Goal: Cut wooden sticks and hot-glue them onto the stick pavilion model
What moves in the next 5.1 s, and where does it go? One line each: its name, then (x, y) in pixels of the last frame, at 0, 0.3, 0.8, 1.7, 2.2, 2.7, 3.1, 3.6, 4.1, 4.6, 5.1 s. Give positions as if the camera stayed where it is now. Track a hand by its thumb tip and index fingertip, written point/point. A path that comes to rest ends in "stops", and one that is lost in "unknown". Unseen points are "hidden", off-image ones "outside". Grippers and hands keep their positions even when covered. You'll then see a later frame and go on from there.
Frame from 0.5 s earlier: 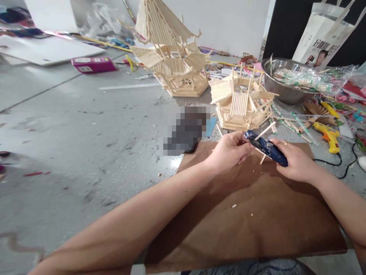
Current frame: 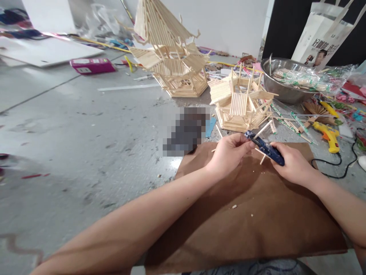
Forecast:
blue ratchet cutter: (265, 147) (266, 147) (266, 147) (265, 147) (267, 147) (268, 149) (266, 146) (274, 140) (284, 133) (288, 137) (288, 137)
thin wooden stick: (259, 133) (260, 133) (262, 133) (260, 133) (264, 133) (264, 135) (261, 131) (255, 125) (262, 144) (262, 154) (262, 175)
left hand: (255, 144)/(249, 149) (254, 144)/(250, 150) (255, 141)/(249, 154) (253, 143)/(250, 154) (259, 143)/(251, 155) (260, 145)/(254, 156) (259, 142)/(254, 150) (255, 137)/(251, 148) (255, 149)/(252, 159) (259, 156)/(259, 165) (263, 176)/(260, 183)
right hand: (274, 161)/(267, 147) (272, 160)/(267, 149) (273, 161)/(267, 147) (272, 160)/(268, 146) (274, 162)/(267, 145) (274, 162)/(268, 148) (273, 161)/(268, 146) (280, 153)/(275, 130) (282, 141)/(283, 127) (266, 156)/(271, 158) (272, 163)/(275, 168)

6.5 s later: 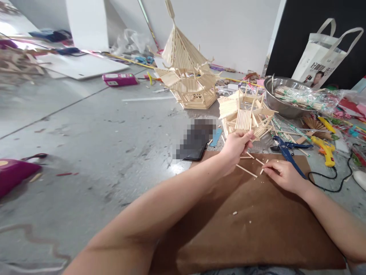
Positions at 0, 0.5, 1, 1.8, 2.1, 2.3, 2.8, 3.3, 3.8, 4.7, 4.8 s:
thin wooden stick: (252, 130) (252, 128) (252, 125) (251, 125) (251, 125) (251, 125) (251, 124) (251, 124) (251, 125) (265, 135) (267, 140)
left hand: (254, 130)/(253, 139) (256, 126)/(253, 135) (256, 127)/(252, 134) (255, 130)/(252, 136) (255, 130)/(252, 136) (255, 132)/(253, 135) (254, 129)/(251, 137) (253, 131)/(251, 135) (252, 133)/(252, 133) (263, 143)/(258, 148) (267, 150)/(263, 154)
right hand: (266, 170)/(262, 170) (272, 153)/(268, 153) (259, 131)/(250, 119) (258, 131)/(251, 119) (258, 131)/(251, 119) (258, 130)/(251, 118) (257, 131)/(250, 119) (256, 130)/(250, 119) (256, 130)/(250, 119) (271, 135)/(270, 124) (270, 139)/(269, 135)

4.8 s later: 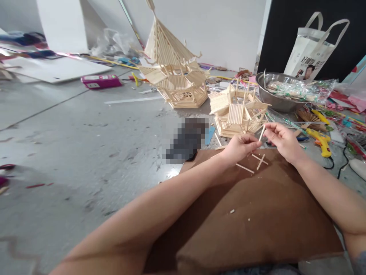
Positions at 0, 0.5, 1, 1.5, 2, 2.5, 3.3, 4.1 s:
blue ratchet cutter: (289, 138) (286, 144) (285, 148) (278, 144) (286, 132) (287, 124) (264, 144) (262, 146)
thin wooden stick: (262, 134) (258, 148) (254, 147) (255, 147) (248, 138) (259, 151) (251, 141) (250, 144)
left hand: (262, 144)/(259, 149) (258, 155)/(258, 157) (255, 152)/(254, 154) (255, 153)/(254, 156) (248, 144)/(247, 147) (258, 155)/(257, 158) (252, 147)/(252, 150) (252, 150)/(253, 152)
right hand: (265, 133)/(264, 129) (268, 144)/(266, 143) (283, 143)/(290, 144) (278, 153)/(284, 151) (289, 143)/(292, 135) (286, 138)/(278, 135) (269, 157)/(263, 139) (268, 157)/(264, 142)

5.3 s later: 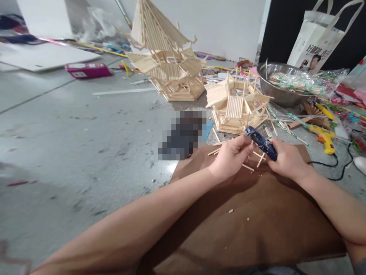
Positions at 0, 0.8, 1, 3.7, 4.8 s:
blue ratchet cutter: (262, 143) (276, 127) (275, 132) (281, 142) (281, 142)
thin wooden stick: (252, 141) (251, 135) (251, 134) stops
yellow hot glue gun: (324, 137) (324, 137) (324, 137) hidden (306, 125)
left hand: (254, 147)/(252, 151) (255, 142)/(251, 145) (255, 141)/(254, 141) (249, 141)/(248, 146) (248, 142)/(247, 147)
right hand: (268, 156)/(267, 148) (275, 139)/(282, 129) (272, 141)/(283, 130) unknown

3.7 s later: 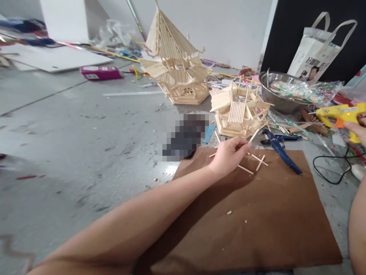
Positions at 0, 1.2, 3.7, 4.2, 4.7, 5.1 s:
thin wooden stick: (253, 137) (253, 137) (248, 125) (246, 116) stops
yellow hot glue gun: hidden (303, 131) hidden (306, 128) (304, 122) (279, 109)
left hand: (249, 145)/(248, 150) (248, 146)/(247, 151) (249, 132)/(246, 141) (247, 122)/(247, 129) stops

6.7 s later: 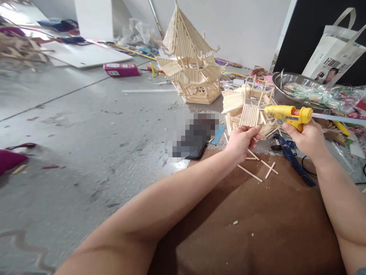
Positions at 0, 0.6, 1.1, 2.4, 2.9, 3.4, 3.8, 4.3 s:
yellow hot glue gun: (290, 115) (288, 116) (289, 116) (292, 120) (290, 123) (291, 122) (289, 123) (287, 123)
right hand: (284, 125)/(286, 123) (281, 125)/(284, 123) (282, 125)/(284, 124) (285, 131)/(286, 127) (285, 134)/(289, 135) (285, 133)/(289, 132) (283, 134)/(287, 132) (281, 134)/(285, 133)

